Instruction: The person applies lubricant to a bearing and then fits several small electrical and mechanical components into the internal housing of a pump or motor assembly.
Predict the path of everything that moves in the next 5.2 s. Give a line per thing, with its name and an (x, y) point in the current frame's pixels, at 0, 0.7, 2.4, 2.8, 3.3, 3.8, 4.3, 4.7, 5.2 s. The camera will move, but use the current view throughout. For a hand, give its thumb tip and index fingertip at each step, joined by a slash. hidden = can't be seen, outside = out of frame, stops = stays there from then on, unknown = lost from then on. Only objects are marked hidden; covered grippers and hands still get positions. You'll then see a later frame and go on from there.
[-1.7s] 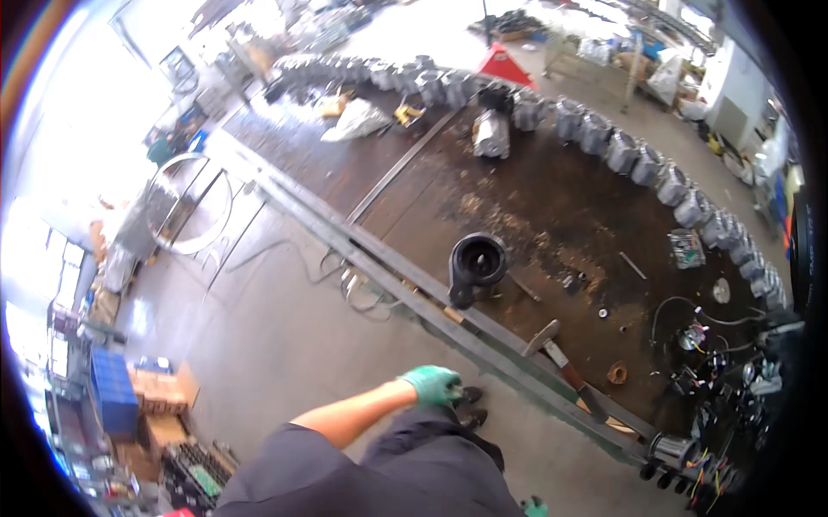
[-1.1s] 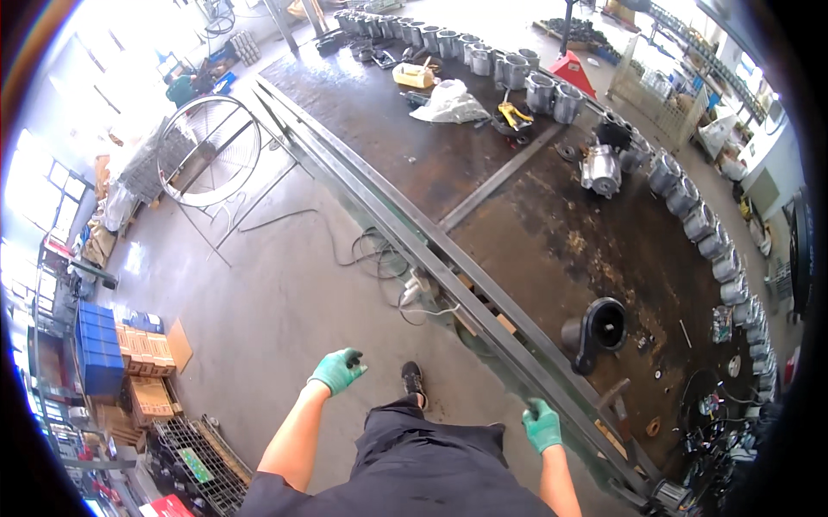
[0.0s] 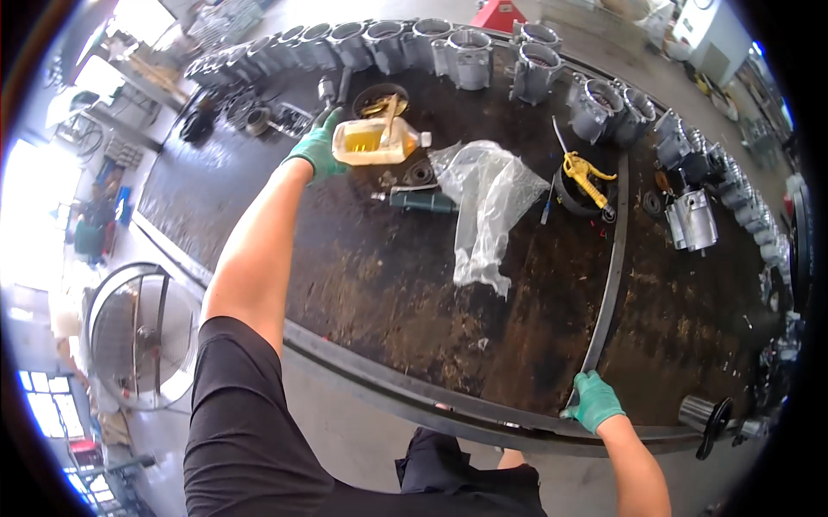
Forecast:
cut-open plastic bottle of yellow oil: (378, 141) (364, 174) (682, 429) (689, 433) (694, 436) (682, 434) (668, 380) (662, 314) (637, 249)
wooden-handled oil brush: (389, 121) (371, 154) (715, 416) (715, 413) (721, 416) (701, 443) (686, 398) (672, 340) (629, 273)
left hand: (348, 167)/(340, 106) (342, 208)/(331, 161) (635, 445)/(665, 406) (646, 446)/(676, 409) (651, 448)/(683, 413) (638, 443)/(664, 406) (627, 394)/(647, 349) (628, 334)/(638, 287) (601, 267)/(605, 214)
right hand: (565, 415)/(580, 384) (569, 418)/(585, 386) (719, 429)/(722, 422) (724, 425)/(725, 419) (729, 430)/(731, 422) (699, 449)/(703, 441) (687, 407)/(692, 395) (667, 352)/(672, 335) (640, 444)/(648, 418)

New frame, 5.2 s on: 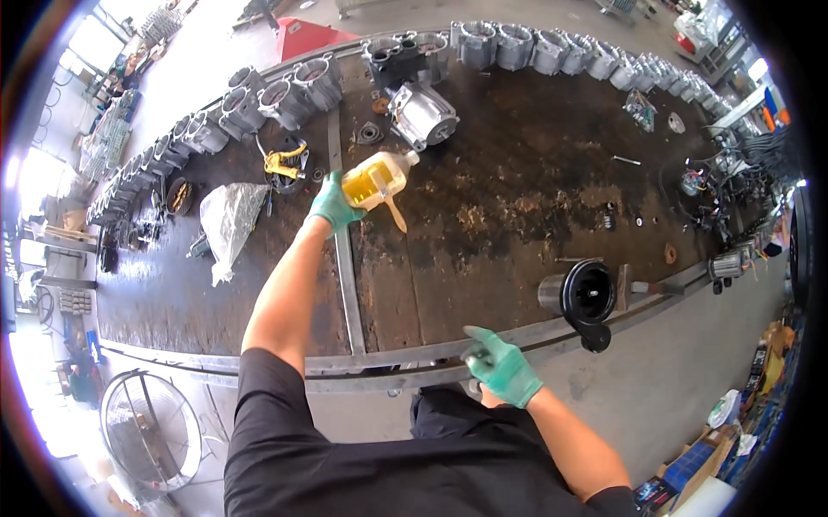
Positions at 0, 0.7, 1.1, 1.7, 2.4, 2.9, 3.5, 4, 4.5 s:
left hand: (364, 212)/(344, 170) (368, 221)/(352, 171) (359, 236)/(320, 190) (450, 375)/(446, 354) (506, 393)/(496, 391) (679, 316)/(672, 310) (697, 294)/(693, 291) (745, 275)/(743, 271) (744, 281)/(742, 279)
right hand: (469, 357)/(466, 326) (403, 227)/(406, 210) (393, 199)/(394, 186) (536, 391)/(535, 372) (666, 416)/(670, 409) (632, 459)/(628, 460) (721, 387)/(721, 386) (725, 379)/(723, 378) (757, 339)/(757, 337)

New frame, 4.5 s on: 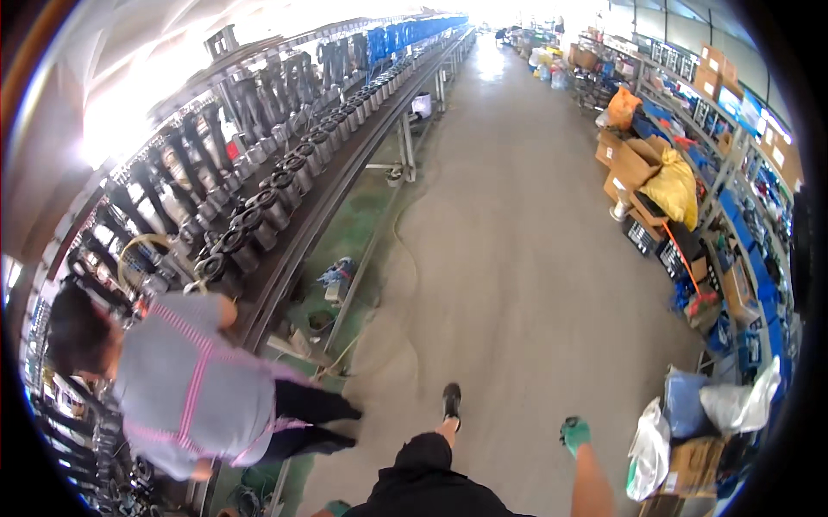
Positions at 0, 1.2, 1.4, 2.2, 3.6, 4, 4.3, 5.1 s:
left hand: (355, 504)/(352, 503) (431, 45)/(425, 27) unknown
right hand: (563, 429)/(559, 426) (516, 132)/(520, 134) (540, 163)/(544, 167) (483, 41)/(484, 40) (500, 60)/(502, 62) (495, 57)/(496, 59) (497, 59)/(497, 60) (480, 53)/(480, 54)

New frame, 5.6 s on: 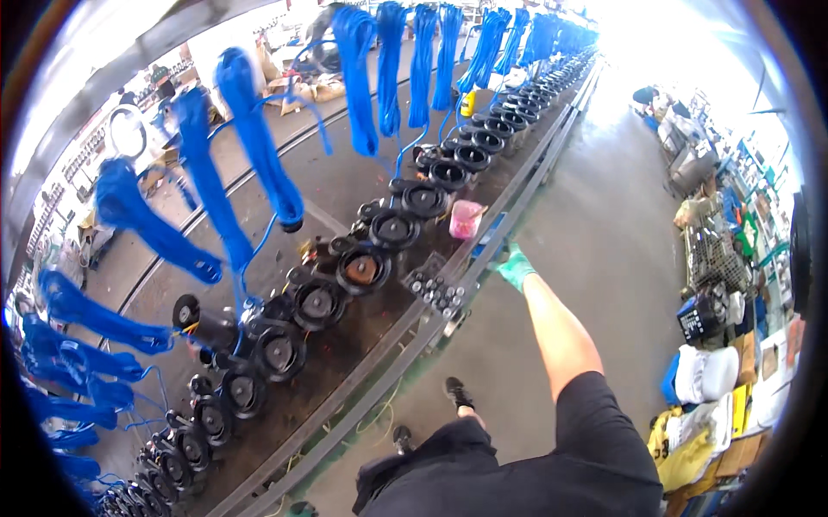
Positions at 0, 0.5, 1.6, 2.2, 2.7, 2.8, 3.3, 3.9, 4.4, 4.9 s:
pink plastic cup: (466, 220) (466, 223) outside hidden hidden hidden hidden hidden hidden hidden
small flat brush with pale handle: (476, 215) (472, 224) outside hidden hidden hidden hidden hidden hidden hidden
left hand: (310, 506)/(312, 502) outside outside outside unknown
right hand: (487, 267)/(502, 236) (454, 249)/(457, 227) outside unknown

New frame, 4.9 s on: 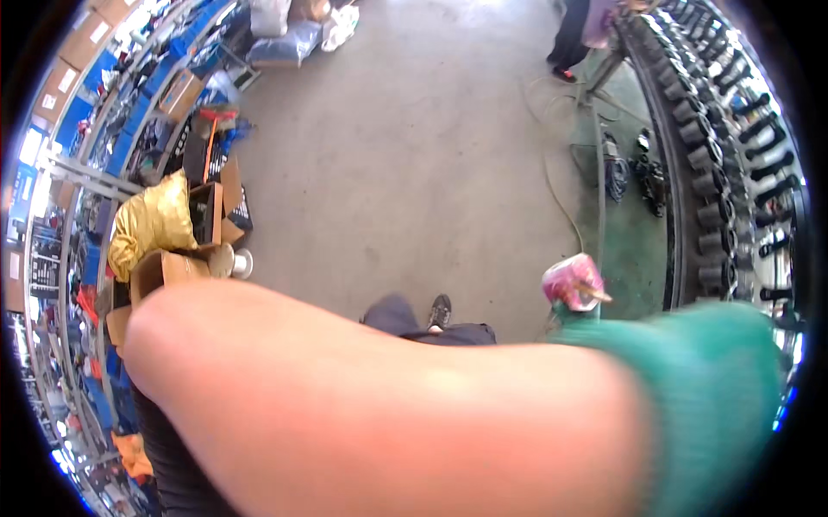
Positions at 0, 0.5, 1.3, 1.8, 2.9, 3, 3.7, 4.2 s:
pink plastic cup: (573, 282) (584, 139) outside outside outside outside outside outside
small flat brush with pale handle: (593, 292) (604, 144) (538, 0) outside outside outside outside outside
left hand: (573, 459)/(596, 446) outside outside outside outside outside outside outside
right hand: (547, 305)/(570, 287) (568, 145)/(586, 137) (522, 1)/outside outside outside outside outside outside

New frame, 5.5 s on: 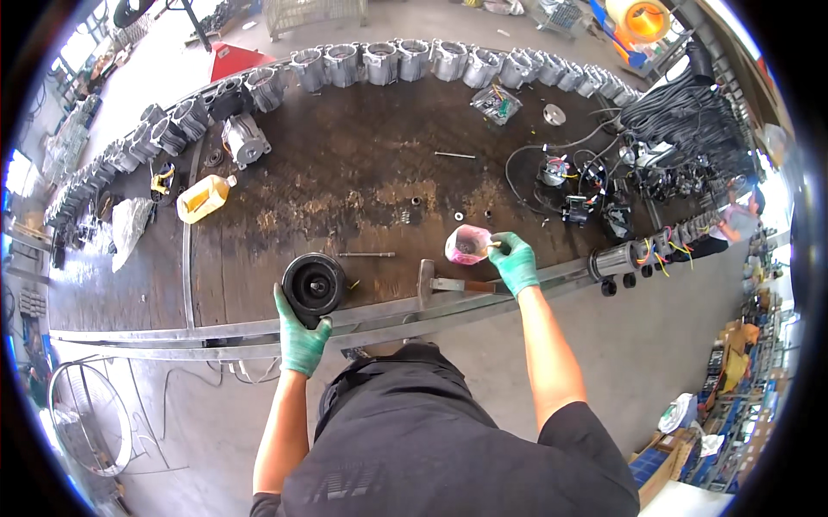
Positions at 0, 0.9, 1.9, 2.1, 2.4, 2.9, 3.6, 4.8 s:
small flat brush with pale handle: (489, 243) (508, 241) (510, 253) (511, 263) (504, 254) (514, 247) (335, 268) (500, 214)
left hand: (325, 321)/(278, 284) (311, 319)/(267, 285) (313, 320)/(270, 284) (313, 320)/(270, 283) (312, 321)/(270, 284) (323, 323)/(277, 285) (342, 314)/(287, 282) (328, 322)/(279, 282)
right hand: (492, 247)/(492, 238) (520, 242)/(522, 234) (524, 261)/(523, 254) (525, 266)/(524, 259) (521, 259)/(519, 255) (539, 247)/(535, 247) (350, 268)/(339, 255) (522, 223)/(519, 212)

